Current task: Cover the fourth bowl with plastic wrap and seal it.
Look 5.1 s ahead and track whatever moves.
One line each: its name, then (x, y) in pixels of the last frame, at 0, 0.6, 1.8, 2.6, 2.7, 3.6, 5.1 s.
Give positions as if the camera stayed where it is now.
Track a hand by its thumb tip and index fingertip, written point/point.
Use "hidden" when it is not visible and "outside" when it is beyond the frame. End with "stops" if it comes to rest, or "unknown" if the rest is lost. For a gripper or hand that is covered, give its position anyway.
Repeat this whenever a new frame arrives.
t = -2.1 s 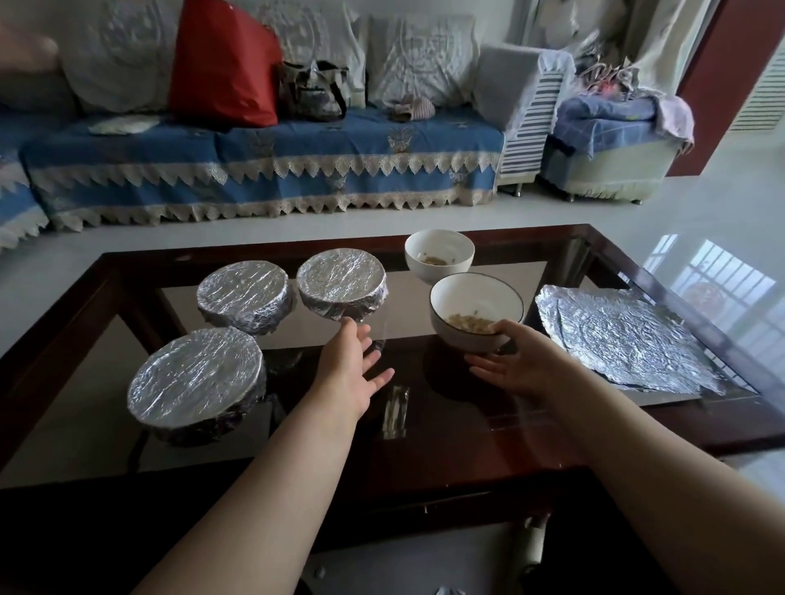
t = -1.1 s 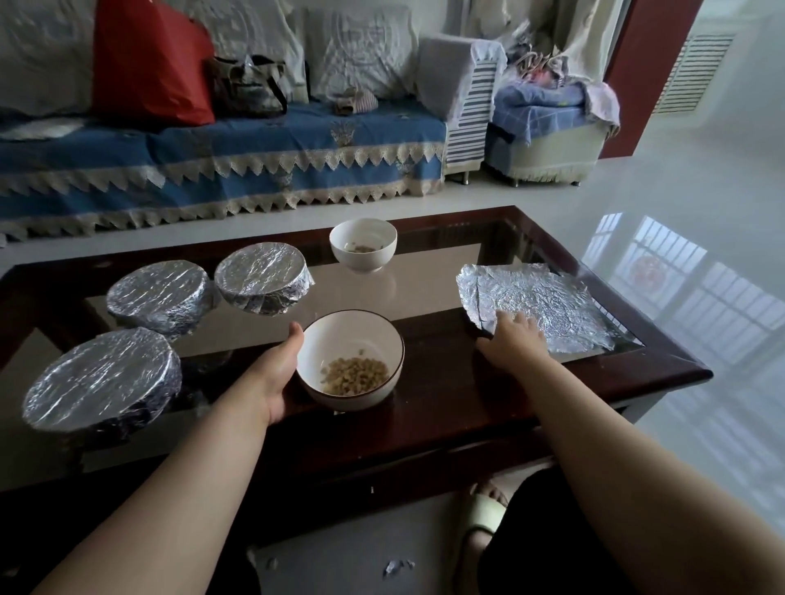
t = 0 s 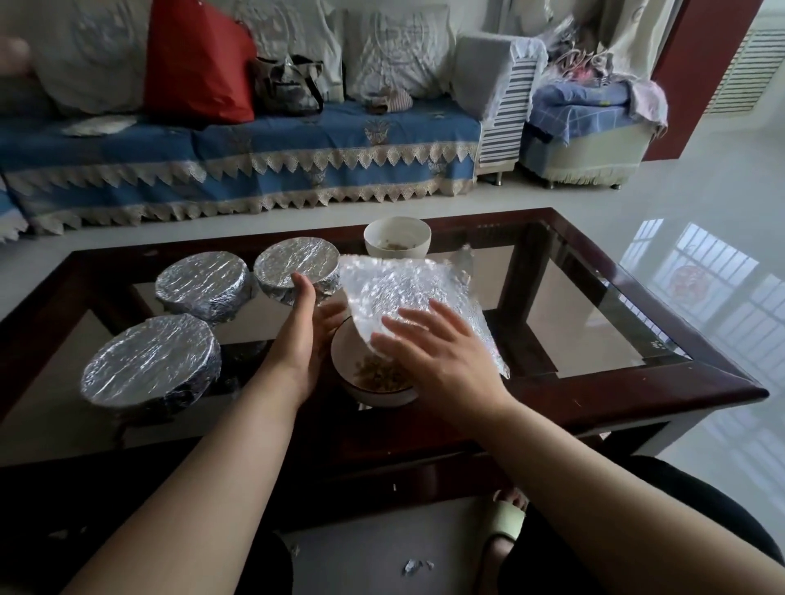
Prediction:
white bowl with dark rim: (374, 364) (374, 364) (374, 364) (374, 364) (374, 364) (369, 362) (359, 355)
crinkled aluminum foil sheet: (411, 301) (411, 328) (390, 348) (382, 352) (387, 352) (386, 361) (377, 352)
left hand: (302, 272)/(356, 303) (343, 315)/(349, 330) (343, 349)/(318, 329) (349, 280)/(346, 249) (379, 301)/(380, 268) (376, 345)/(375, 302) (377, 417)/(337, 305)
right hand: (397, 350)/(380, 330) (485, 273)/(485, 293) (426, 329)/(457, 295) (424, 292)/(423, 261) (398, 314)/(396, 278) (395, 342)/(392, 304) (375, 407)/(382, 325)

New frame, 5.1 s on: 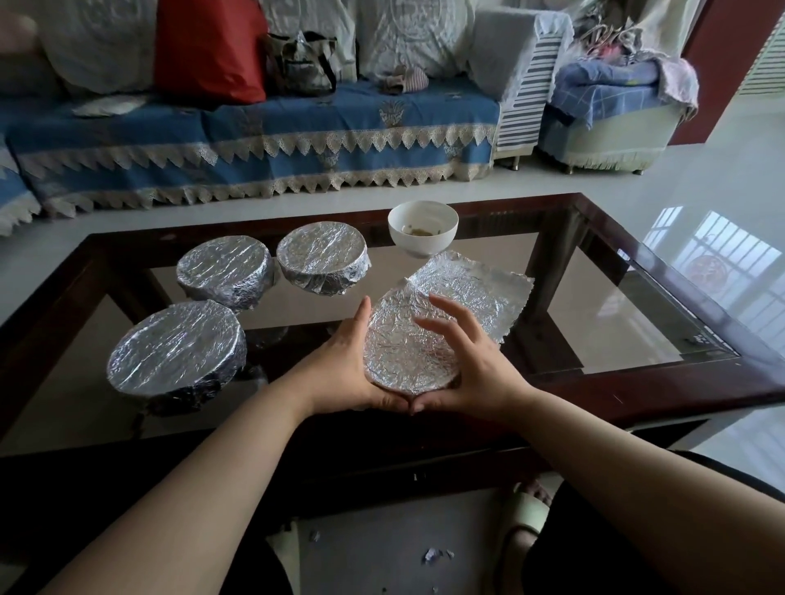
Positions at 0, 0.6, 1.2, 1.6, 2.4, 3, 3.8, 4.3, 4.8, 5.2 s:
white bowl with dark rim: (411, 350) (405, 358) (403, 357) (388, 353) (396, 352) (395, 352) (394, 350) (389, 350) stops
crinkled aluminum foil sheet: (411, 343) (404, 352) (401, 352) (387, 347) (398, 347) (397, 347) (394, 346) (389, 345) stops
left hand: (416, 411)/(367, 293) (403, 307)/(409, 281) (405, 301)/(415, 288) (430, 342)/(419, 300) (416, 339)/(438, 305) (416, 339)/(437, 306) (415, 342)/(434, 308) (413, 335)/(425, 301) (405, 326)/(406, 295) (402, 330)/(395, 298)
right hand: (412, 401)/(416, 315) (402, 402)/(410, 311) (401, 401)/(412, 312) (402, 401)/(428, 284) (433, 325)/(440, 305) (440, 323)/(432, 319) (435, 320)/(433, 324) (434, 306)/(436, 327) (439, 309)/(445, 337) (439, 315)/(435, 334)

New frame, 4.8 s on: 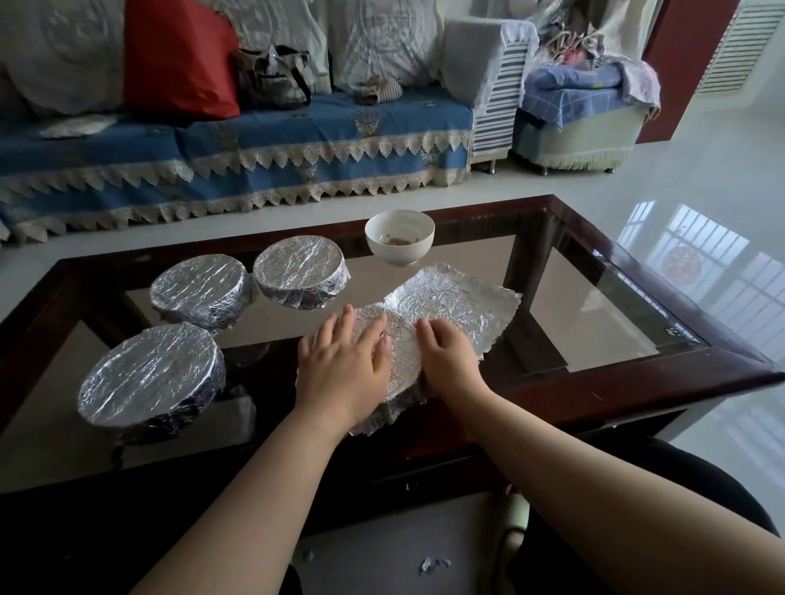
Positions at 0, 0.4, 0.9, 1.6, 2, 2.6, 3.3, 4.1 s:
left hand: (384, 338)/(384, 306) (381, 342)/(374, 309) (381, 345)/(374, 311) (382, 347)/(374, 313) (382, 345)/(374, 313) (391, 352)/(383, 313) (386, 348)/(380, 317) (384, 347)/(378, 319)
right hand: (418, 318)/(425, 346) (418, 324)/(415, 343) (415, 326)/(411, 335) (420, 328)/(433, 357) (418, 334)/(412, 347) (411, 339)/(406, 342) (410, 327)/(417, 346) (410, 343)/(410, 345)

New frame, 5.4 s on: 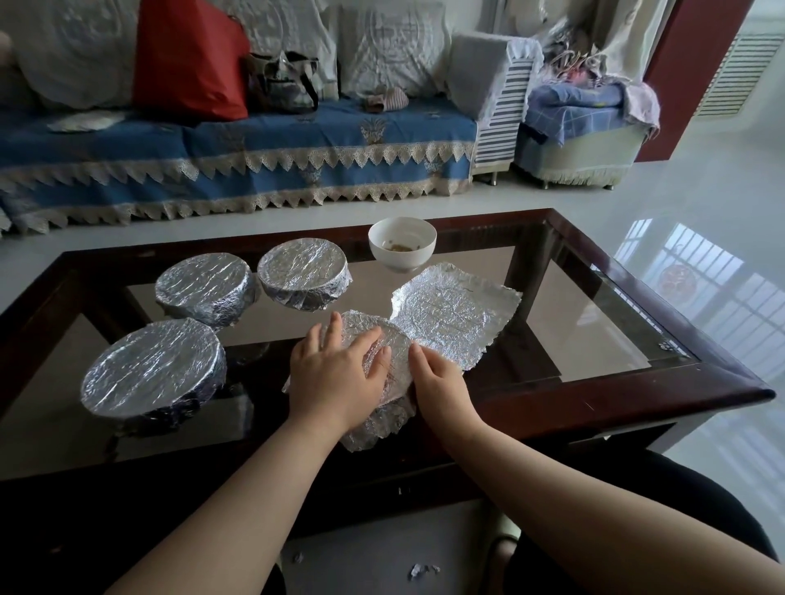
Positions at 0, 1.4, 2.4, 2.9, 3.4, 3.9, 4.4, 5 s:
left hand: (385, 349)/(378, 324) (399, 367)/(395, 323) (401, 366)/(394, 322) (399, 364)/(390, 321) (406, 353)/(380, 320) (401, 350)/(368, 311) (393, 350)/(370, 318) (395, 349)/(371, 319)
right hand: (412, 342)/(408, 374) (423, 339)/(421, 361) (415, 366)/(404, 346) (420, 397)/(395, 347) (417, 332)/(408, 367) (417, 340)/(412, 357) (416, 338)/(409, 357) (407, 343)/(406, 346)

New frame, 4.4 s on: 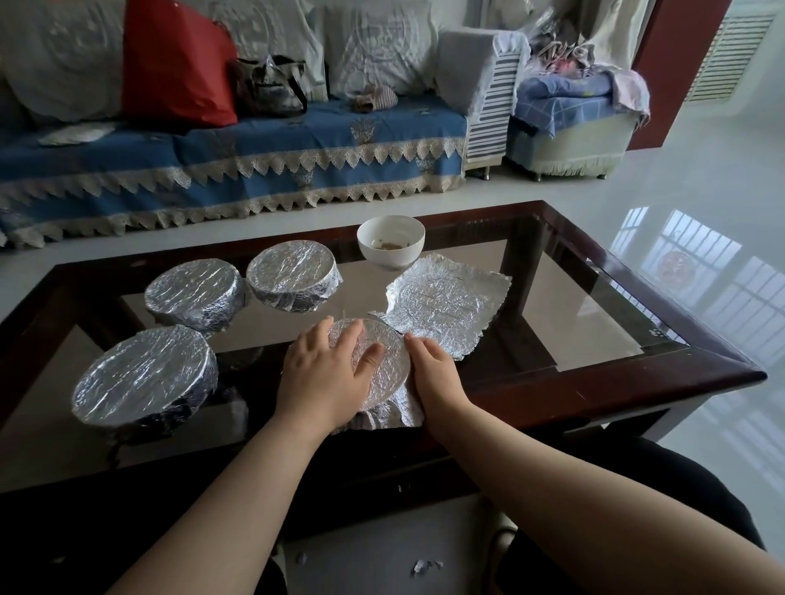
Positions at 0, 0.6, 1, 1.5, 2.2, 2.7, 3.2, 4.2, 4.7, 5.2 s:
left hand: (379, 348)/(358, 317) (381, 346)/(359, 318) (383, 346)/(355, 321) (375, 336)/(350, 313) (398, 359)/(388, 318) (396, 356)/(386, 315) (386, 348)/(385, 316) (365, 344)/(343, 311) (368, 345)/(339, 319) (368, 345)/(339, 321)
right hand: (405, 335)/(398, 354) (396, 340)/(395, 343) (390, 351)/(387, 339) (401, 321)/(392, 342) (400, 336)/(386, 337) (401, 337)/(397, 347) (405, 337)/(402, 350) (404, 336)/(395, 351) (406, 339)/(406, 364) (394, 347)/(391, 349)

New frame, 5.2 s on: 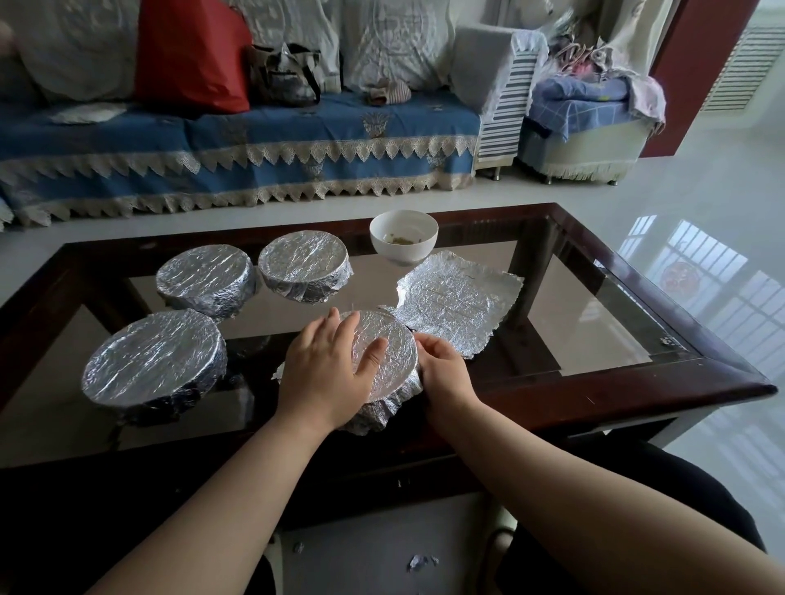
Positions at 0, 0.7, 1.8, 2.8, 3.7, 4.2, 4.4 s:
left hand: (382, 338)/(351, 313) (379, 332)/(349, 311) (364, 327)/(336, 321) (365, 326)/(337, 316) (381, 345)/(337, 304) (391, 349)/(352, 308) (387, 350)/(354, 308)
right hand: (405, 342)/(402, 343) (420, 331)/(413, 333) (413, 334)/(408, 351) (402, 346)/(405, 341) (407, 330)/(411, 348) (408, 335)/(419, 356) (405, 339)/(416, 353)

